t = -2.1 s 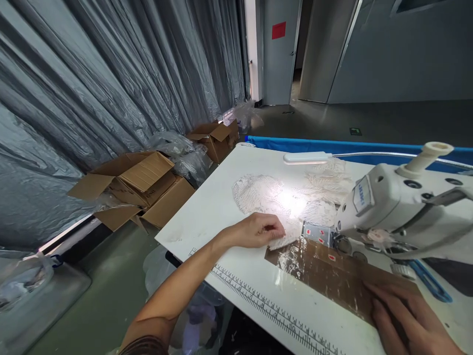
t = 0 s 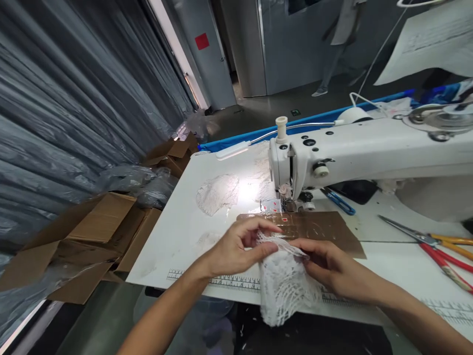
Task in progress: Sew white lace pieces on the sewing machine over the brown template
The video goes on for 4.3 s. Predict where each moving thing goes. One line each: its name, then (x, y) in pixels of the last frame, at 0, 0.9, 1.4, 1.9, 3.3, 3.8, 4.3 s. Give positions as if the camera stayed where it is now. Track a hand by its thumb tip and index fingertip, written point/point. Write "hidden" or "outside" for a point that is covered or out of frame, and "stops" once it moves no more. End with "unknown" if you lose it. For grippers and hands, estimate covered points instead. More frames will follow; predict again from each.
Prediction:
white lace piece: (285, 281) (268, 227) (272, 224) (264, 222) (273, 223) (270, 223) (270, 219)
left hand: (280, 247)/(280, 235) (260, 204)/(263, 198) (276, 228)/(281, 215) (281, 231)/(286, 224) (280, 228)/(284, 228) (279, 229)/(282, 225) (282, 230)/(282, 217)
right hand: (299, 264)/(278, 250) (284, 223)/(287, 227) (289, 223)/(290, 220) (287, 233)/(281, 230) (299, 223)/(286, 212) (297, 235)/(282, 227) (297, 236)/(283, 227)

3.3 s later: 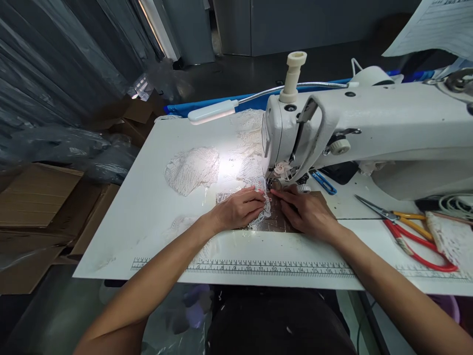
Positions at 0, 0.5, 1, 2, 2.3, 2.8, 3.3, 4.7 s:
white lace piece: (256, 205) (253, 205) (253, 200) (255, 198) (254, 196) (255, 196) (253, 188) (253, 185)
left hand: (263, 210)/(267, 210) (263, 211)/(266, 207) (265, 212)/(265, 198) (264, 203)/(269, 195) (263, 203)/(269, 195) (264, 201)/(269, 193) (265, 194)/(268, 185) (253, 200)/(263, 206)
right hand: (283, 204)/(270, 193) (280, 217)/(265, 209) (280, 217)/(266, 209) (281, 215)/(267, 206) (279, 212)/(267, 205) (279, 212)/(267, 204) (277, 204)/(268, 197) (317, 183)/(317, 183)

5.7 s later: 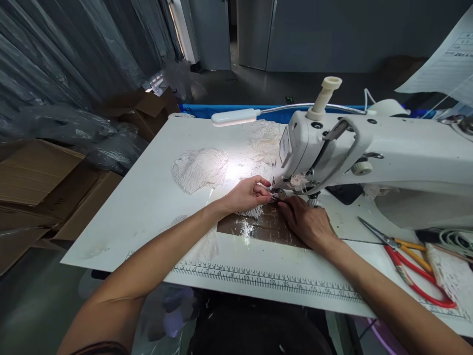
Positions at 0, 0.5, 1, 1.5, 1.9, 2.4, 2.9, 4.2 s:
blue thread snips: (279, 200) (277, 198) (281, 209) (333, 202) (328, 202) stops
left hand: (272, 202)/(270, 192) (270, 200)/(269, 187) (269, 205)/(270, 194) (274, 207)/(274, 205) (270, 194)/(272, 194) (251, 177)/(255, 175) (273, 208)/(274, 205) (273, 200)/(271, 203)
right hand: (281, 205)/(285, 203) (278, 201)/(281, 203) (282, 212)/(284, 210) (300, 205)/(292, 205) (281, 220)/(269, 209) (284, 218)/(270, 206) (300, 208)/(292, 204) (298, 209)/(289, 210)

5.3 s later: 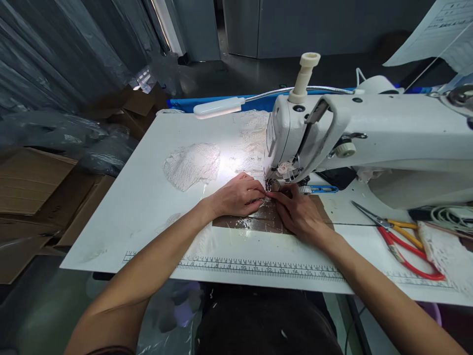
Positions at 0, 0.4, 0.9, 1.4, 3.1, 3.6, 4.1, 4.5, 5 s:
white lace piece: (255, 197) (257, 197) (256, 193) (252, 183) (249, 176) stops
white lace piece: (191, 238) (191, 238) (191, 238) (191, 238) (191, 238) (193, 227) (227, 216) (270, 273) (251, 240)
left hand: (263, 200)/(266, 202) (262, 201)/(264, 201) (264, 201)/(262, 204) (262, 203)/(262, 202) (235, 185)/(238, 184) (184, 219)/(179, 222) (228, 215)/(229, 214) (277, 272)/(278, 269) (247, 232)/(253, 218)

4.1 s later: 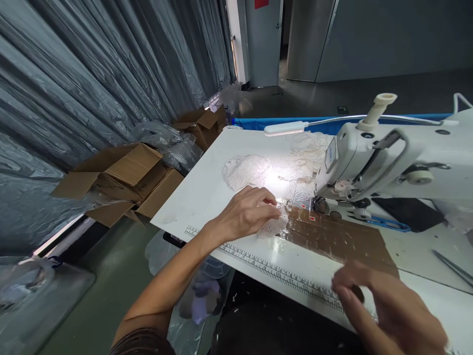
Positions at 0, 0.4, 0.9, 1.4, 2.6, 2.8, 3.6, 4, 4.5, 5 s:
white lace piece: (270, 219) (311, 281) (292, 248) (287, 220) (292, 229) (295, 230) (285, 220) (293, 222) (293, 218) (293, 215)
left hand: (277, 214)/(277, 215) (324, 269)/(325, 269) (292, 233)/(300, 224) (308, 183)/(311, 183) (306, 220)/(302, 220) (309, 218)/(303, 221) (310, 205)/(305, 205) (304, 232)/(301, 224) (304, 221)/(303, 223) (308, 228)/(309, 228)

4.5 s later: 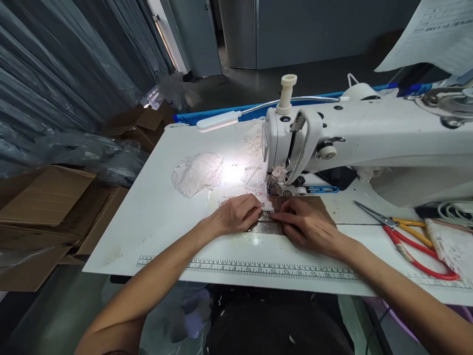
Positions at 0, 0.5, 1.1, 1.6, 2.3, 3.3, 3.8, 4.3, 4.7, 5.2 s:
white lace piece: (253, 211) (253, 207) (253, 208) (253, 208) (255, 210) (257, 209) (259, 202) stops
left hand: (260, 212)/(261, 214) (265, 217)/(266, 217) (266, 220)/(266, 221) (266, 220)/(265, 221) (261, 218)/(261, 209) (263, 219)/(265, 204) (263, 211)/(266, 198) (260, 205)/(265, 196) stops
right hand: (286, 224)/(270, 217) (282, 229)/(267, 222) (284, 215)/(270, 207) (284, 224)/(268, 218) (283, 224)/(268, 217) (281, 223)/(268, 218) (281, 221)/(267, 213) stops

